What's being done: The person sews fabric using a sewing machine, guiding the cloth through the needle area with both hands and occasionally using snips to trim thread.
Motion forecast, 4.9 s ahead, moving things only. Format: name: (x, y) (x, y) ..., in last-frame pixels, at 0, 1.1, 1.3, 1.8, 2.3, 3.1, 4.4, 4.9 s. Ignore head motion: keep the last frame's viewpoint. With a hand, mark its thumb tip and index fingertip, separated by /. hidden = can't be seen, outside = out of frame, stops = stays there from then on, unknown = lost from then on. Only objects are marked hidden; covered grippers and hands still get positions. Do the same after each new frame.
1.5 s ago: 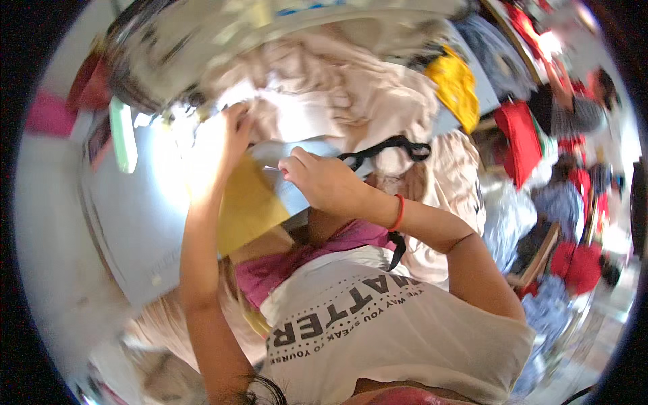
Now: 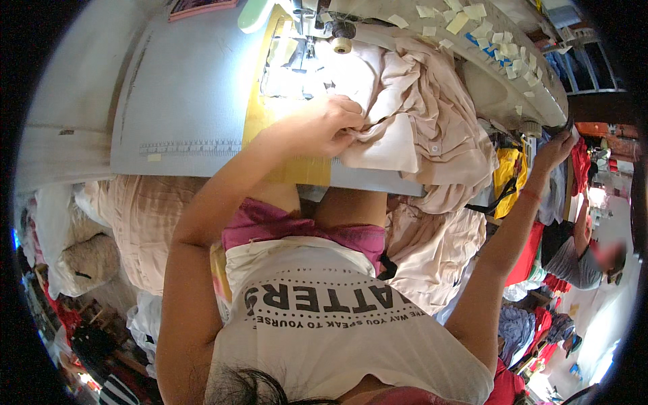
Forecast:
pale peach garment: (415, 116) (294, 174) (296, 177) (294, 167) (295, 169) (289, 176) (288, 176) (299, 182)
left hand: (353, 137)/(356, 132) (268, 115)/(258, 119) (265, 125)/(246, 129) (232, 145)/(230, 144) (254, 127)/(254, 95) (250, 118)/(252, 84) (258, 121)/(244, 84) (242, 132)/(240, 93)
right hand: (568, 128)/(565, 124) (301, 120)/(312, 89) (289, 136)/(292, 121) (265, 215)/(247, 181) (261, 232)/(245, 199) (288, 87)/(297, 74) (292, 108)/(296, 107) (504, 178)/(520, 180)

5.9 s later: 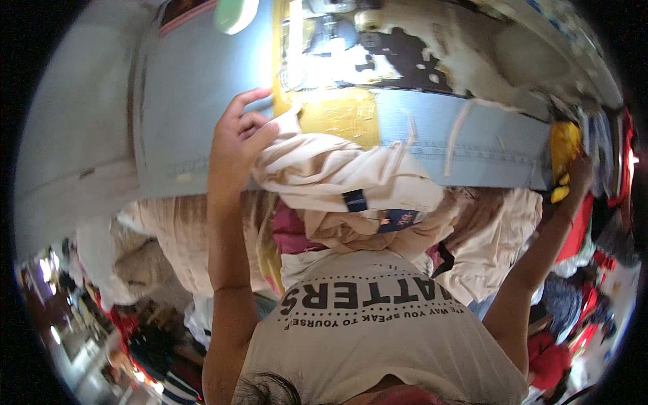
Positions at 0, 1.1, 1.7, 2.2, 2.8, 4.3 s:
pale peach garment: (349, 182) (323, 186) (318, 209) (324, 213) (324, 209) (340, 200)
red-handled thread snips with black strap: hidden (320, 111) (314, 131) (325, 138) (335, 152) (369, 125)
left hand: (276, 126)/(268, 95) (279, 133)/(264, 102) (270, 159)/(255, 105) (290, 169)/(261, 115) (299, 158)/(227, 116) (306, 133)/(303, 114)
right hand: (573, 144)/(576, 139) (324, 124)/(338, 115) (297, 170)/(304, 145) (310, 156)/(313, 147) (327, 163)/(340, 144) (353, 137)/(345, 136)

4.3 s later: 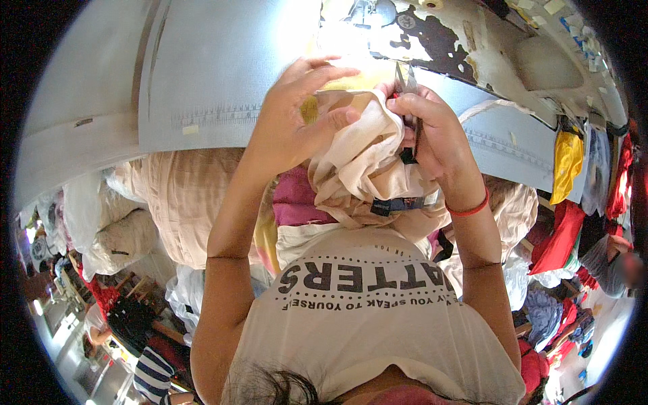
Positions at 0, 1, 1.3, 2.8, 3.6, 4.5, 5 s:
pale peach garment: (364, 162) (379, 120) (372, 124) (371, 128) (367, 136) (364, 147) (364, 150)
red-handled thread snips with black strap: (407, 93) (446, 42) (427, 59) hidden (414, 50) (371, 74) (372, 80)
left hand: (343, 88)/(342, 70) (347, 44)/(351, 49) (345, 53)/(354, 55) (345, 44)/(357, 52) (319, 78)/(326, 69) (315, 87)/(313, 79) (326, 88)/(321, 80)
right hand: (389, 102)/(381, 99) (426, 38)/(425, 25) (390, 47)/(388, 34) (373, 56)/(380, 37) (389, 51)/(385, 51) (343, 80)/(341, 73) (353, 84)/(343, 72)

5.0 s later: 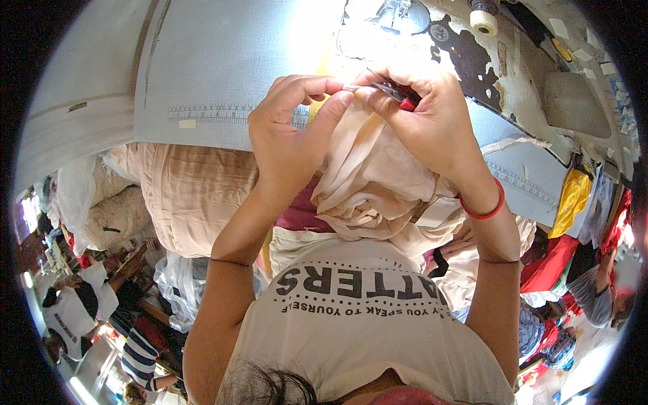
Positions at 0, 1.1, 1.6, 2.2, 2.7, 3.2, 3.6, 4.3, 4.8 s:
red-handled thread snips with black strap: (397, 96) (401, 82) (413, 98) (409, 92) (413, 97) (411, 97) (416, 91) (407, 89) (407, 95)
left hand: (344, 98)/(338, 88) (340, 92)/(339, 86) (350, 91)/(352, 95) (345, 98)/(344, 91) (355, 102)/(352, 91) (349, 100)/(353, 88) (350, 96)/(355, 92) (345, 95)/(347, 85) (356, 99)/(350, 90)
right hand: (374, 98)/(365, 82) (359, 91)/(373, 103) (372, 104)/(373, 97) (369, 96)/(377, 97) (373, 97)/(375, 90) (367, 99)/(369, 91) (372, 97)/(370, 86) (369, 96)/(378, 95) (368, 97)/(379, 94)

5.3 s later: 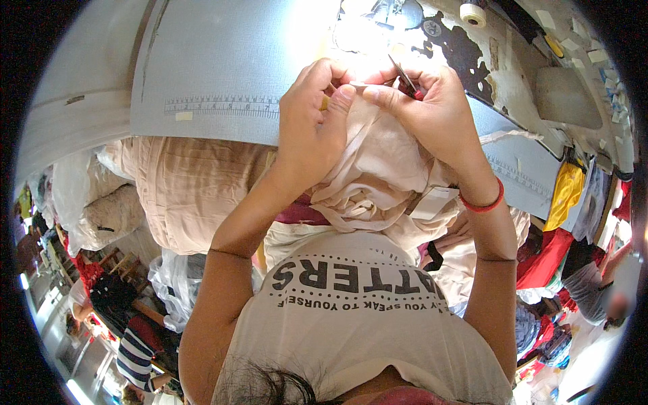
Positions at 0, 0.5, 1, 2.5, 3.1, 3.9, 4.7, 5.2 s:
pale peach garment: (377, 170) (383, 158) (373, 177) (368, 181) (366, 181) (369, 184) (372, 193) (373, 194)
red-handled thread snips with black strap: (469, 85) (511, 91) (517, 98) stops
left hand: (350, 82)/(350, 84) (329, 70)/(344, 74) (333, 99)/(336, 88) (341, 148)/(344, 163) (337, 134)/(341, 144) (338, 185)/(340, 174) (355, 139)/(360, 127) (353, 139)/(359, 132)
right hand: (365, 95)/(370, 87) (500, 83)/(516, 71) (356, 106)/(357, 83) (407, 157)/(410, 162) (389, 154)/(396, 138) (389, 139)/(388, 129) (375, 141)/(379, 131) (375, 138)/(384, 128)

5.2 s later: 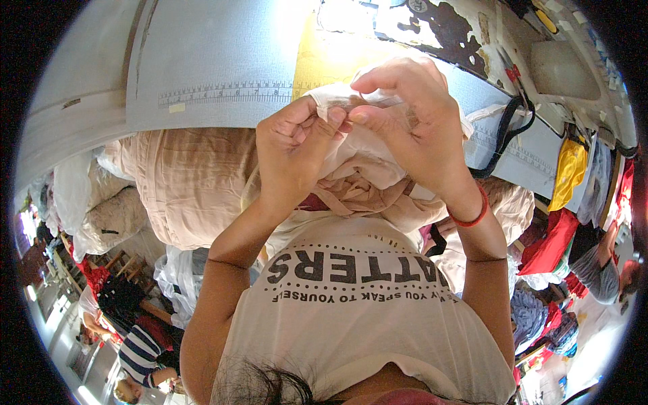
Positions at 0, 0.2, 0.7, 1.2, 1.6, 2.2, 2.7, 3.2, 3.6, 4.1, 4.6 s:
pale peach garment: (364, 167) (364, 167) (362, 168) (381, 121) (382, 119) (372, 102) (369, 102) (370, 102) stops
red-handled thread snips with black strap: (511, 72) (511, 72) (511, 72) (511, 72) (511, 72) (501, 53) (404, 31) (388, 19) (379, 21) (423, 36) (423, 33)
left hand: (340, 113)/(347, 107) (339, 110)/(347, 106) (329, 106)/(342, 105) (248, 25)/(256, 17) (336, 19)/(344, 13) (338, 21)/(349, 15) (340, 19)/(352, 15) (345, 16)/(356, 12) (338, 17)/(355, 11) (342, 21)/(358, 17) (329, 30)/(324, 16)
right hand: (362, 109)/(370, 99) (365, 99)/(372, 90) (359, 105)/(362, 89) (501, 105)/(498, 83) (480, 109)/(490, 85) (493, 47)/(496, 41) (385, 31)/(393, 18) (382, 22)/(378, 14) (374, 31)/(375, 20) (389, 43)/(404, 12) (386, 32)/(388, 26)

